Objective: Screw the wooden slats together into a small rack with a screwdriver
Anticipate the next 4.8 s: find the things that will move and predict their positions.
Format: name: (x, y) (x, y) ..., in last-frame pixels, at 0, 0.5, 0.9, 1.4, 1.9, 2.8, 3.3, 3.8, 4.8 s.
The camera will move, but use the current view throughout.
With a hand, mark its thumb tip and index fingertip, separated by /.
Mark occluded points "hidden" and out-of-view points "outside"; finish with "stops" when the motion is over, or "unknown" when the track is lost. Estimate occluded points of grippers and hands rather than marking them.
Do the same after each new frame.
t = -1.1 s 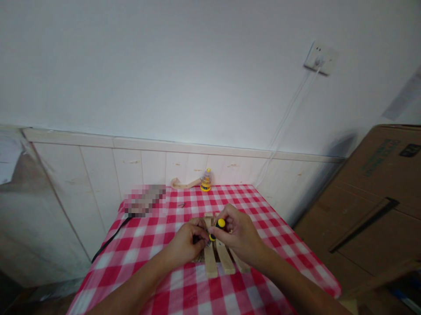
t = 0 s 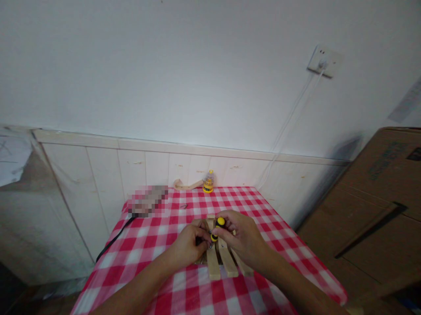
yellow and black screwdriver: (216, 231) (222, 217) (221, 219) (217, 221) (219, 221) (217, 220) (217, 219) (216, 217) (214, 216)
left hand: (207, 243)/(214, 247) (205, 231)/(212, 230) (206, 231)/(214, 234) (205, 231)/(213, 235) (205, 231)/(212, 235) (206, 231)/(212, 234) stops
right hand: (216, 229)/(217, 228) (222, 213)/(223, 212) (219, 214)/(218, 212) (216, 218)/(212, 212) (215, 217)/(221, 218) (220, 217)/(210, 210) (217, 215)/(209, 206) (215, 212)/(215, 216) (212, 212)/(213, 215)

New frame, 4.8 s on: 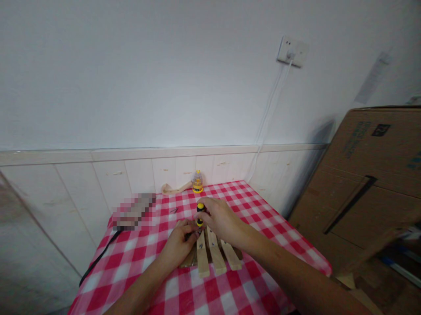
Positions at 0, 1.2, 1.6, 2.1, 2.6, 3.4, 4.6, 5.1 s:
yellow and black screwdriver: (200, 216) (204, 218) (208, 217) (208, 229) (203, 234) stops
left hand: (199, 231)/(204, 235) (199, 230)/(204, 232) (193, 230)/(200, 228) (198, 244)/(205, 246) (202, 242)/(208, 247) (201, 245)/(210, 249) (198, 246)/(211, 247) (201, 245)/(211, 246)
right hand: (199, 212)/(199, 215) (201, 216)/(203, 215) (206, 215)/(208, 215) (205, 227)/(207, 227) (203, 234)/(192, 228) (202, 232)/(202, 227) (203, 230)/(202, 226) (201, 231)/(198, 227)

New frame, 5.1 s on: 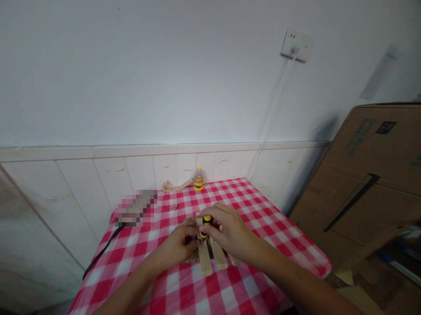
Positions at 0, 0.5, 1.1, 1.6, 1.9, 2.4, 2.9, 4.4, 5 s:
yellow and black screwdriver: (205, 228) (205, 228) (204, 231) (205, 230) (205, 232) (205, 229) (206, 229) (205, 228) (205, 214)
left hand: (202, 241)/(211, 242) (204, 241)/(209, 244) (202, 241)/(205, 244) (203, 240)/(205, 245) (202, 240)/(206, 246) (202, 237)/(208, 239) (202, 237)/(207, 240) (202, 239)/(204, 244) (200, 239)/(203, 227)
right hand: (202, 227)/(199, 223) (198, 230)/(206, 226) (209, 229)/(194, 225) (204, 230)/(206, 225) (201, 231)/(195, 227) (205, 228)/(199, 226) (203, 229)/(207, 226) (201, 228)/(204, 223) (203, 210)/(203, 208)

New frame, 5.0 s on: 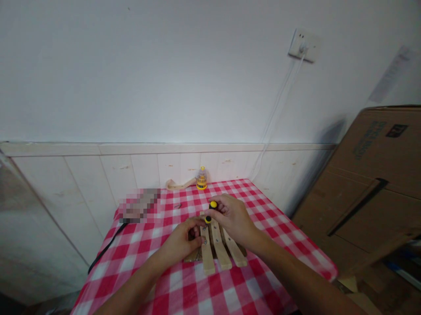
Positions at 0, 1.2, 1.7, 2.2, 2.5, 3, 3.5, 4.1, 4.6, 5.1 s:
right hand: (207, 210)/(208, 208) (205, 212)/(211, 210) (212, 212)/(204, 210) (205, 212)/(211, 213) (207, 209)/(202, 205) (210, 212)/(197, 203) (207, 211)/(204, 208) (203, 215)/(201, 210) (205, 215)/(203, 210) (206, 217)/(208, 214)

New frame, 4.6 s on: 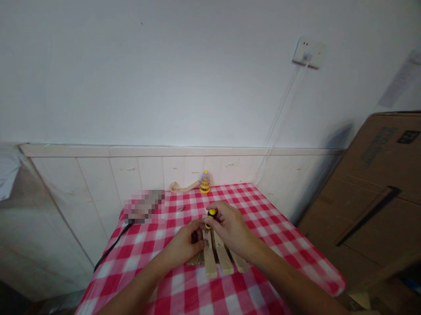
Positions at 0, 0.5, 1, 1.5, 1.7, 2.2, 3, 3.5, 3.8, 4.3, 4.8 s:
yellow and black screwdriver: (210, 220) (212, 221) (213, 223) (211, 231) (212, 231) (208, 233) (212, 231) stops
left hand: (204, 243)/(208, 233) (206, 243)/(208, 232) (204, 243)/(207, 233) (207, 242)/(208, 236) (210, 241)/(208, 245) (212, 242)/(210, 249) (210, 242)/(209, 248) (210, 242)/(211, 247) (210, 242)/(212, 247) (212, 242)/(209, 250) (210, 241)/(212, 246)
right hand: (208, 218)/(206, 214) (209, 220)/(211, 217) (208, 222)/(211, 218) (208, 227)/(208, 223) (209, 227)/(207, 225) (208, 234)/(203, 228) (208, 230)/(207, 221) (210, 231)/(206, 226) (208, 232)/(210, 227) (203, 236)/(215, 228) (208, 227)/(207, 226)

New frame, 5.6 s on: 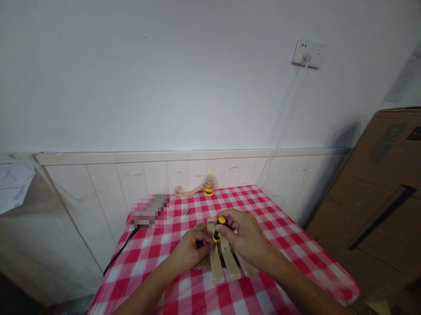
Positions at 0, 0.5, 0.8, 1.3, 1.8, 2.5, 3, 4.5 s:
yellow and black screwdriver: (218, 230) (219, 221) (218, 221) (216, 222) (213, 227) stops
left hand: (213, 246)/(214, 247) (213, 246)/(213, 235) (211, 246)/(213, 235) (210, 246)/(212, 236) (210, 247)/(213, 235) (209, 247)/(212, 236) stops
right hand: (219, 225)/(215, 222) (220, 216)/(216, 209) (218, 216)/(214, 210) (224, 218)/(208, 211) (219, 224)/(204, 218) (215, 221)/(214, 219) stops

